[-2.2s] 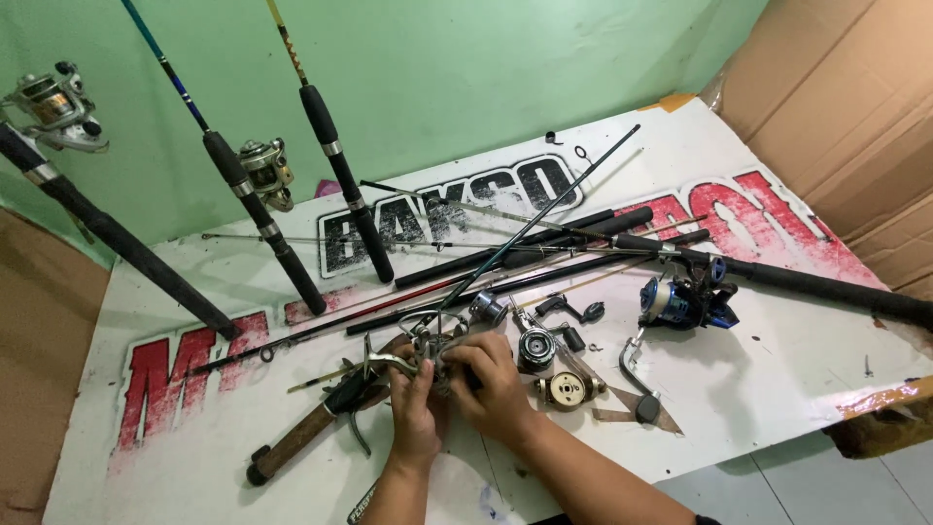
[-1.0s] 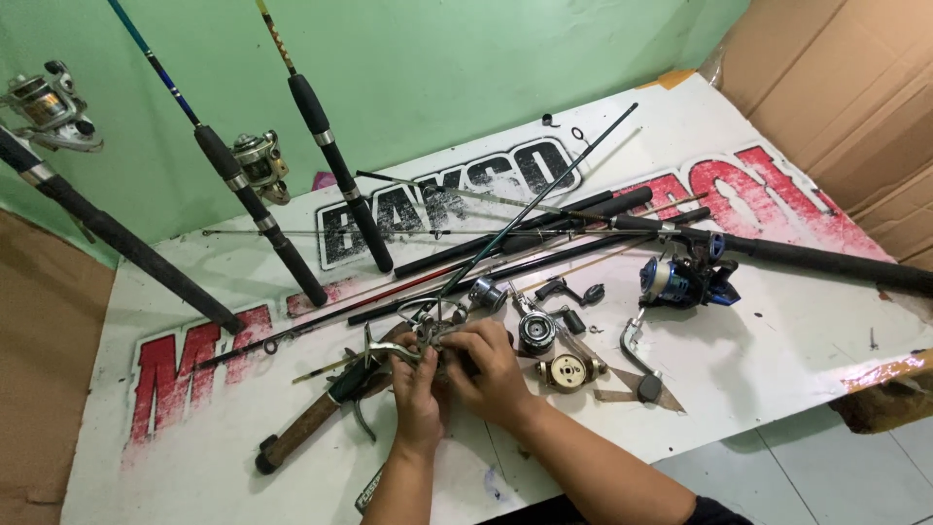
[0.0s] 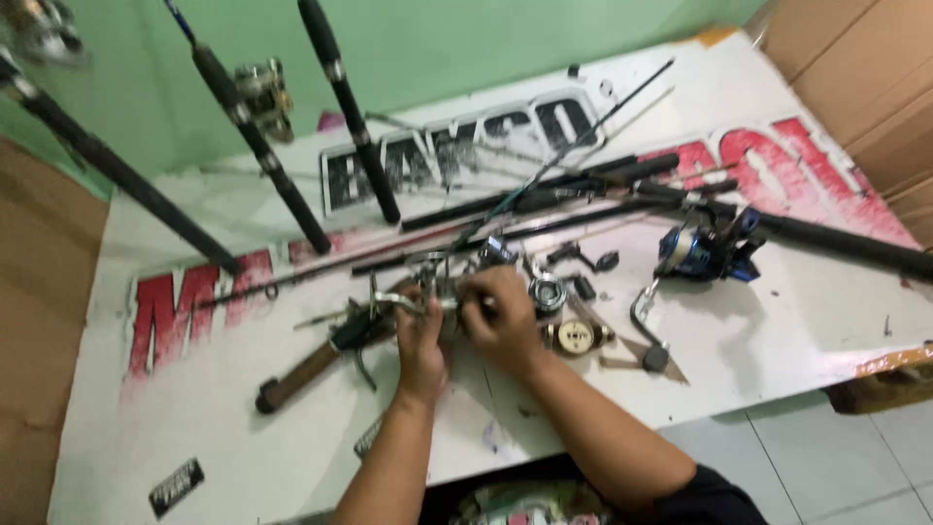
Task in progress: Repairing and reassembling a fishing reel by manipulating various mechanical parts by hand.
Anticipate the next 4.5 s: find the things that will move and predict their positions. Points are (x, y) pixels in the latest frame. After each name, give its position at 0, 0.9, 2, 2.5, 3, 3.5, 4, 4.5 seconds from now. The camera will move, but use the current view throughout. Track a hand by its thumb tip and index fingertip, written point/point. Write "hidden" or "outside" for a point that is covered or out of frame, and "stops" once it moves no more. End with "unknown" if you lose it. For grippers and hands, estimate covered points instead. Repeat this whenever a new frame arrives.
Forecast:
right hand: (465, 295)/(462, 283) (460, 299)/(454, 288) (461, 307)/(457, 295) (457, 310)/(452, 297) (458, 311)/(451, 298) (459, 305)/(451, 293) (462, 303)/(456, 291) (453, 309)/(447, 297)

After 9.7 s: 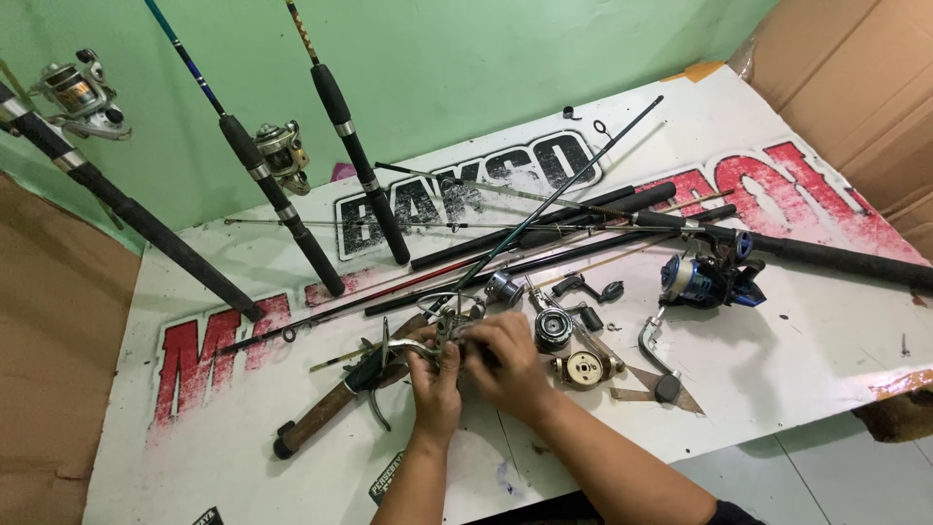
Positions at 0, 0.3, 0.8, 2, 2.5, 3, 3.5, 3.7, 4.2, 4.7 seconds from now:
left hand: (449, 349)/(441, 331) (447, 349)/(438, 332) (428, 345)/(426, 318) (423, 347)/(440, 324) (451, 365)/(439, 323) (443, 365)/(442, 326) (434, 367)/(450, 331) (433, 365)/(452, 335) (442, 363)/(439, 335) (442, 358)/(442, 334)
right hand: (467, 341)/(466, 331) (473, 342)/(470, 327) (487, 327)/(487, 323) (472, 359)/(475, 346) (470, 357)/(468, 343) (479, 344)/(473, 326) (487, 339)/(478, 323) (476, 349)/(477, 334) (474, 344)/(472, 327) (476, 344)/(470, 325)

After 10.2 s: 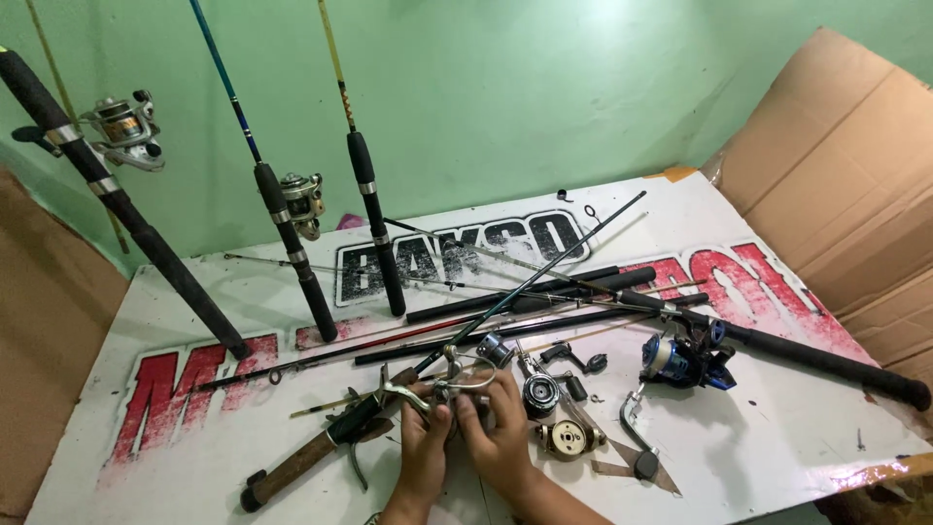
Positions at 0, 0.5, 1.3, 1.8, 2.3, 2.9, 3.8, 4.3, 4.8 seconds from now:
silver spinning reel with wire bail: (450, 391) (450, 391) (441, 388) (432, 390) (436, 385) (442, 403) stops
left hand: (441, 410)/(441, 389) (440, 408)/(439, 389) (430, 405)/(427, 382) (421, 408)/(421, 389) (425, 408)/(425, 399) (430, 424)/(420, 400) stops

